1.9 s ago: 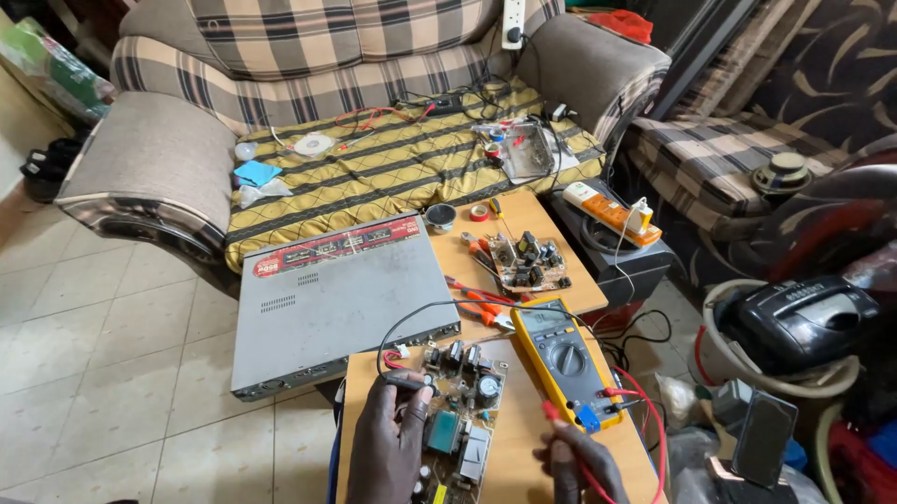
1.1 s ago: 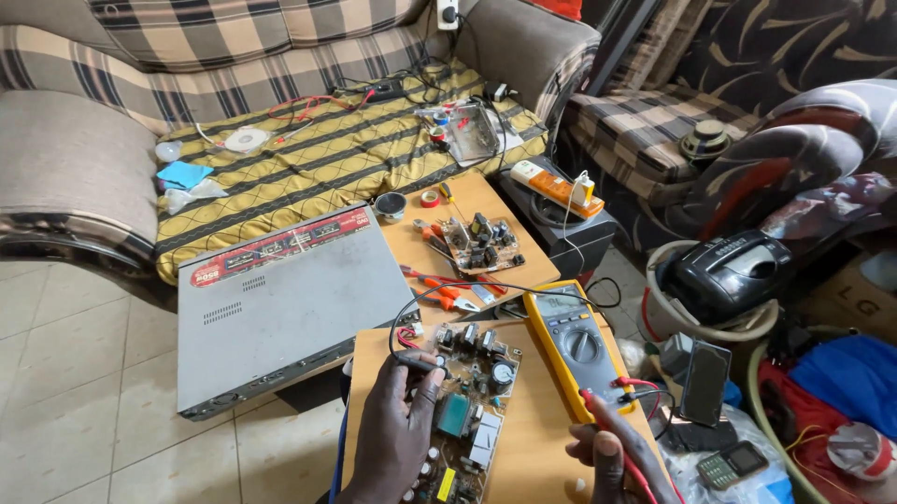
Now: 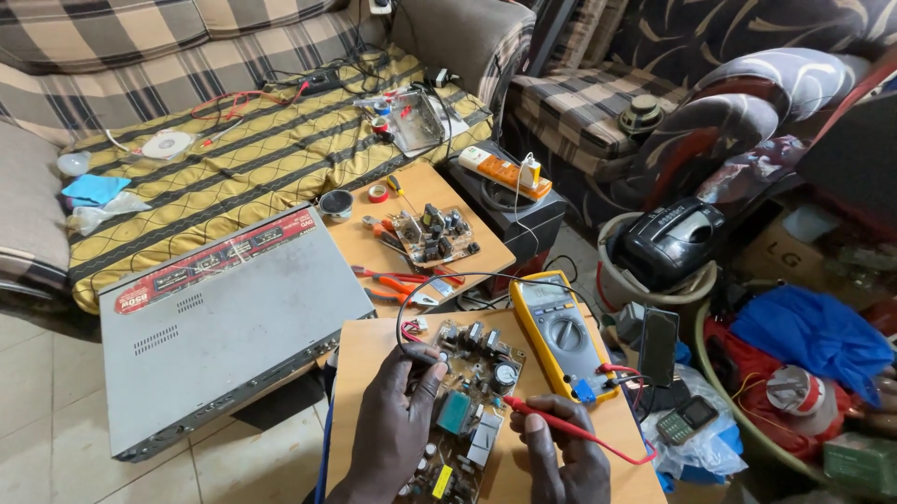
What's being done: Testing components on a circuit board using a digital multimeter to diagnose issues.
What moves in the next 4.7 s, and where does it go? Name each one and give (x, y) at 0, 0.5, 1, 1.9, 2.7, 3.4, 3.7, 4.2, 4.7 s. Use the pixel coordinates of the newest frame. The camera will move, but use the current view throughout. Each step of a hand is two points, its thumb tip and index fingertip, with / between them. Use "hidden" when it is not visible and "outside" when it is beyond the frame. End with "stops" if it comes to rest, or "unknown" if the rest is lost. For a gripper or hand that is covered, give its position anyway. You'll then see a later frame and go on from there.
red test probe: (540, 416) (511, 398) (513, 399) (521, 415) (544, 429) (512, 418) stops
black test probe: (423, 353) (430, 354) (436, 359) (444, 367) (439, 367) (443, 371) (441, 365) (451, 335) (458, 335)
left hand: (437, 367)/(438, 366) (444, 366)/(443, 363) (449, 368)/(450, 369) (458, 382)/(457, 374) (462, 381)/(462, 374) (459, 382)/(458, 373) (457, 375)/(458, 369) (462, 345)/(463, 352) (467, 347)/(462, 351)
right hand: (535, 407)/(526, 405) (502, 396)/(496, 391) (502, 399)/(498, 386) (509, 413)/(506, 404) (531, 423)/(532, 418) (498, 420)/(498, 400) stops

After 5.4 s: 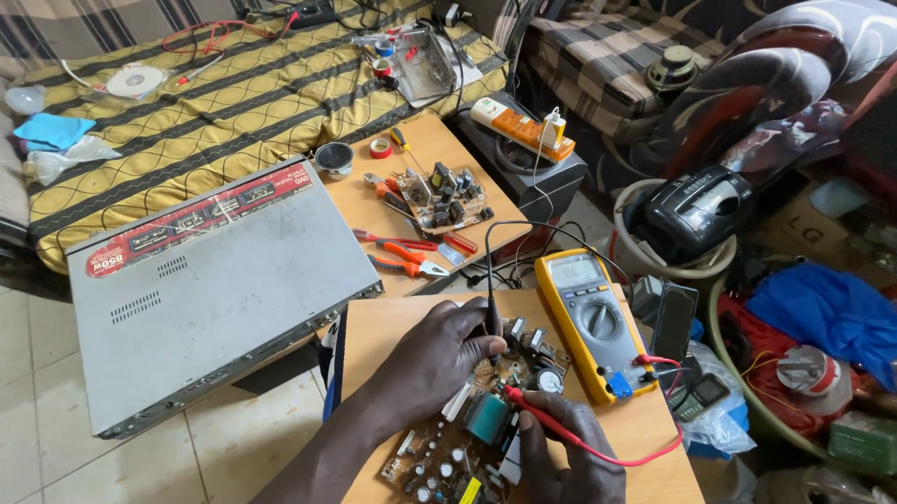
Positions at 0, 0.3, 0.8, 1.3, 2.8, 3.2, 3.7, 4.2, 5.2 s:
red test probe: (538, 413) (533, 412) (526, 409) (524, 408) (528, 409) (531, 410) (530, 410) (530, 409) (560, 357)
black test probe: (493, 323) (492, 323) (494, 323) (496, 323) (496, 322) (502, 325) (503, 326) (504, 326) (491, 342)
left hand: (504, 343)/(495, 343) (502, 341)/(498, 337) (506, 343)/(501, 336) (507, 344)/(500, 341) (502, 343)/(493, 342) (478, 354)/(503, 337) (481, 354)/(503, 332) (490, 353)/(506, 334) (502, 360)/(496, 343)
right hand: (527, 413)/(526, 392) (517, 413)/(515, 390) (513, 410)/(507, 389) (509, 409)/(507, 389) (513, 412)/(513, 391) (514, 413)/(514, 392) (514, 412)/(515, 391) (513, 411)/(516, 389) (549, 360)/(552, 348)

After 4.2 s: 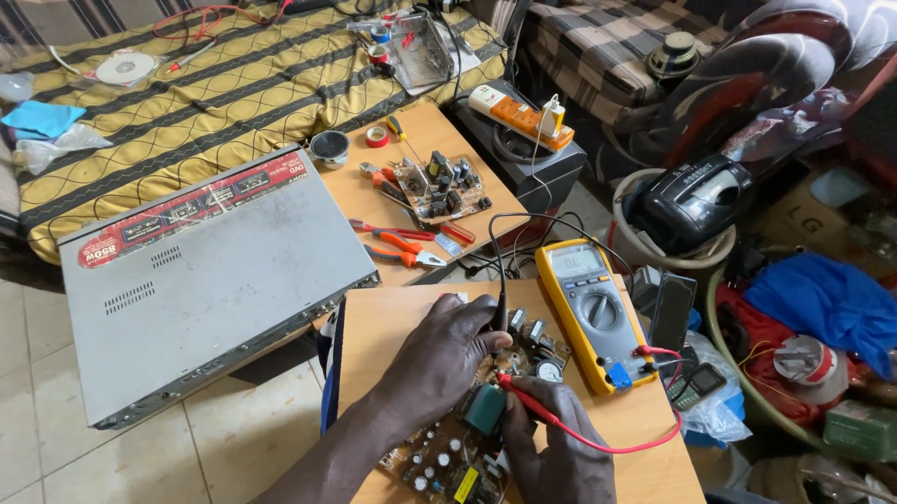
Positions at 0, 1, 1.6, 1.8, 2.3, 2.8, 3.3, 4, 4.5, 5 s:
red test probe: (527, 399) (558, 348) (537, 336) (536, 334) (538, 335) (535, 336) (536, 340) (552, 401) (602, 422) (703, 423)
black test probe: (502, 316) (488, 332) (476, 352) (476, 353) (478, 355) (482, 359) (484, 361) (527, 384) (574, 416) (709, 405)
left hand: (488, 343)/(503, 324) (500, 350)/(494, 334) (491, 366)/(487, 352) (493, 366)/(488, 362) (494, 368)/(491, 361) (496, 372)/(496, 361) (498, 374)/(499, 360) (533, 390)/(537, 385) (580, 459)/(566, 354) (561, 483)/(555, 475)
right hand: (510, 402)/(513, 379) (547, 350)/(550, 339) (526, 343)/(532, 340) (525, 342)/(528, 333) (526, 345)/(530, 335) (523, 347)/(531, 336) (525, 351)/(533, 340) (550, 400)/(528, 437) (569, 417)/(549, 420) (766, 367)/(737, 371)

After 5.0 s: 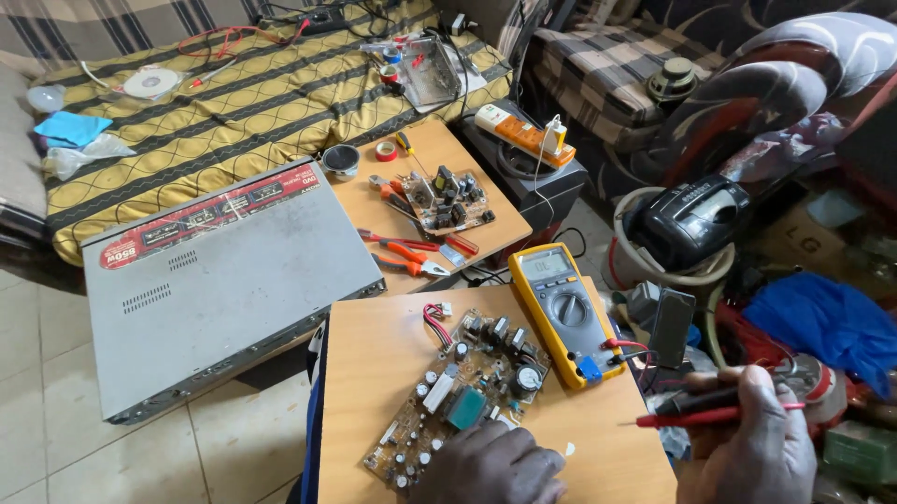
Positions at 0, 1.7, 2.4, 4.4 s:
red test probe: (687, 419) hidden (384, 463) (494, 436)
black test probe: (692, 402) hidden (405, 481) (483, 392)
left hand: (554, 478)/(548, 470) outside (361, 363)/(341, 383) (468, 407)/(457, 416)
right hand: (747, 369)/(721, 373) (511, 478)/(508, 451) (471, 386)/(473, 367) (474, 435)/(471, 410)

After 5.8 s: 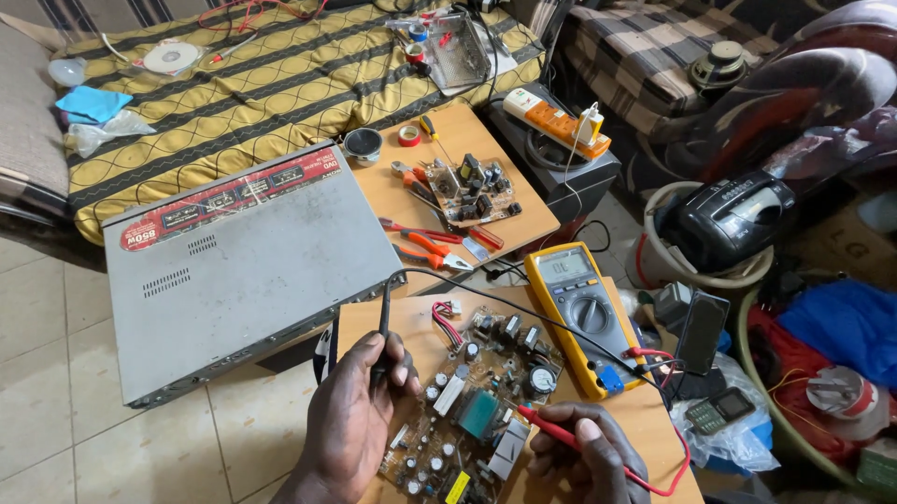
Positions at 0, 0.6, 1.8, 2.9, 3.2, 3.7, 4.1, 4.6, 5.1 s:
red test probe: (555, 431) (545, 431) (585, 422) (576, 423) (585, 422) (529, 436) (552, 393) (566, 389) (536, 380)
black test probe: (381, 350) (428, 370) (450, 341) (469, 357) (467, 355) (417, 330) (402, 329) (408, 342) (421, 328)
long circuit board with teal heatsink: (469, 413) (469, 413) (469, 413) (469, 413) (469, 413) (450, 381) (442, 371) (448, 361) (443, 342)
left hand: (373, 341)/(399, 360) (462, 387)/(460, 375) (480, 356)/(476, 344) (492, 372)/(491, 363) (488, 368)/(485, 359) (433, 337)/(435, 333) (425, 339)/(422, 330) (430, 352)/(426, 338) (437, 346)/(438, 338)
right hand: (584, 422)/(543, 418) (561, 416)/(535, 415) (573, 418)/(577, 401) (563, 410)/(550, 412) (575, 413)/(558, 404) (502, 459)/(503, 425) (515, 406)/(523, 388) (526, 395)/(538, 383) (508, 406)/(515, 373)

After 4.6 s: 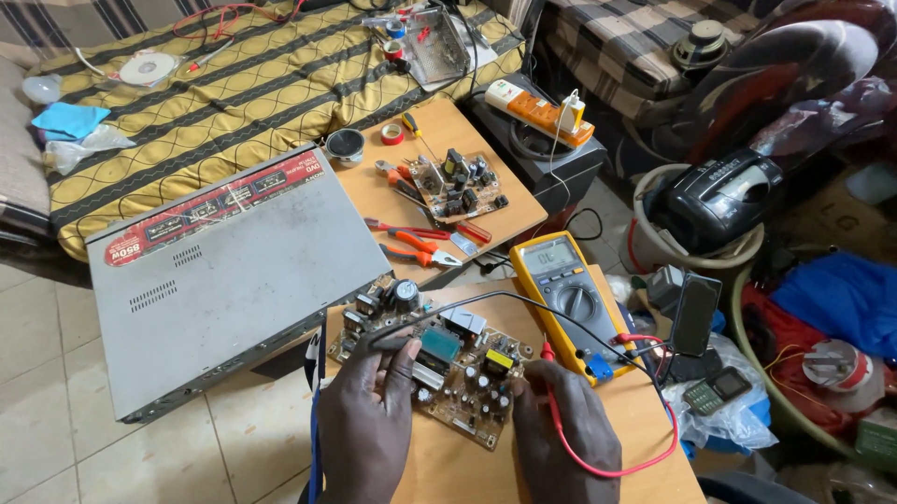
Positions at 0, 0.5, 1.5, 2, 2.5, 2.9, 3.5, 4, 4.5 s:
red test probe: (551, 381) (521, 373) (536, 388) (538, 380) (553, 379) (557, 380) (526, 375) (519, 369) (561, 375)
black test probe: (391, 343) (402, 328) (423, 324) (430, 317) (435, 322) stops
long circuit board with teal heatsink: (433, 360) (426, 340) (415, 339) stops
left hand: (412, 352)/(408, 338) (418, 345)/(419, 337) (443, 338)/(446, 333) (449, 329)/(453, 326) (458, 341)/(459, 329) (462, 346)/(461, 335) (456, 349)/(455, 347) (452, 345)/(455, 335) (453, 345)/(453, 343)
right hand: (512, 389)/(524, 377) (496, 401)/(502, 367) (525, 383)/(516, 365) (525, 373)/(517, 360) (540, 369)/(532, 357) (543, 369)/(533, 363) (499, 390)/(497, 369) (483, 386)/(491, 366) (550, 360)/(536, 340)

